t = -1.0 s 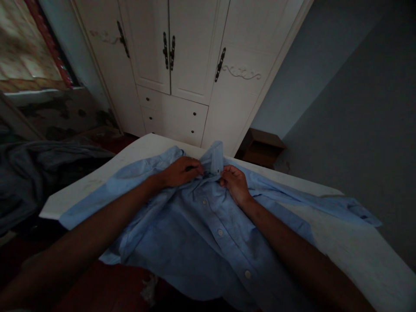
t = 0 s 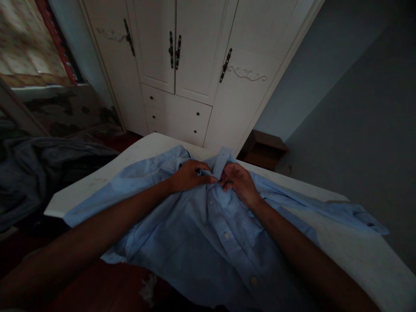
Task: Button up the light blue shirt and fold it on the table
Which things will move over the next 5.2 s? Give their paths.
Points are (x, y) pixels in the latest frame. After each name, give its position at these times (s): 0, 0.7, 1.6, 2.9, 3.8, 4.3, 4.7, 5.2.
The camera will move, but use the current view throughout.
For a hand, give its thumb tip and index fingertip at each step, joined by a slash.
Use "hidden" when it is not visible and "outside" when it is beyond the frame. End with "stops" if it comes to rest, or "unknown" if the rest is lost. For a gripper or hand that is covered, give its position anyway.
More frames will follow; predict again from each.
left hand: (216, 181)/(211, 180) (215, 178)/(209, 182) (214, 181)/(214, 183) (220, 196)/(221, 188) (218, 185)/(214, 188) (217, 186)/(215, 189) (222, 190)/(213, 192) (215, 188)/(210, 194)
right hand: (224, 169)/(224, 174) (215, 183)/(217, 187) (217, 178)/(217, 182) (235, 168)/(235, 172) (223, 187)/(223, 191) (225, 183)/(225, 186) (224, 180)/(224, 184) (220, 181)/(221, 185)

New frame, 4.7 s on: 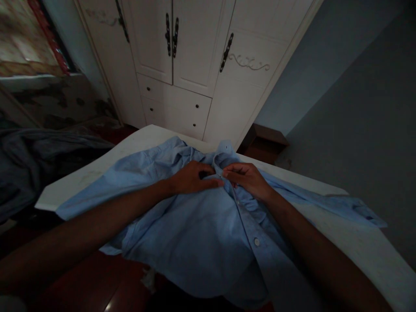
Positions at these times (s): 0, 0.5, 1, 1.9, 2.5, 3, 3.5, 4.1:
left hand: (221, 184)/(211, 185) (213, 181)/(208, 188) (213, 183)/(209, 190) (212, 187)/(211, 189) (226, 197)/(226, 198) (235, 208)/(236, 208) (239, 210)/(235, 208) (235, 212)/(235, 216)
right hand: (222, 173)/(222, 177) (219, 174)/(219, 178) (218, 178)/(218, 182) (227, 177)/(231, 175) (236, 205)/(233, 211) (251, 202)/(248, 209) (243, 206)/(237, 206) (243, 210)/(238, 214)

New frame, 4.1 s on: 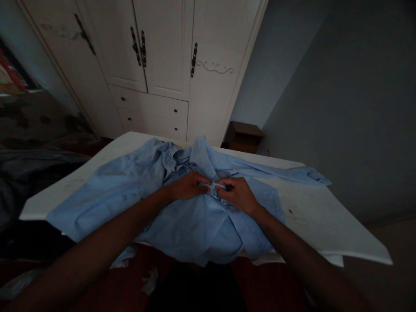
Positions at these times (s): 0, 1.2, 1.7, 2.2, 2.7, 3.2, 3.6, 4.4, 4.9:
left hand: (211, 191)/(212, 195) (213, 185)/(213, 189) (212, 183)/(209, 189) (211, 182)/(210, 185) (213, 182)/(214, 174) (213, 181)/(208, 182) (213, 182)/(205, 186) (214, 192)/(217, 180) (226, 194)/(223, 196)
right hand: (216, 188)/(214, 192) (214, 185)/(214, 191) (214, 183)/(214, 186) (213, 182)/(213, 187) (214, 182)/(215, 188) (215, 182)/(215, 186) (214, 185)/(215, 189) (228, 174)/(230, 169) (230, 196)/(236, 182)

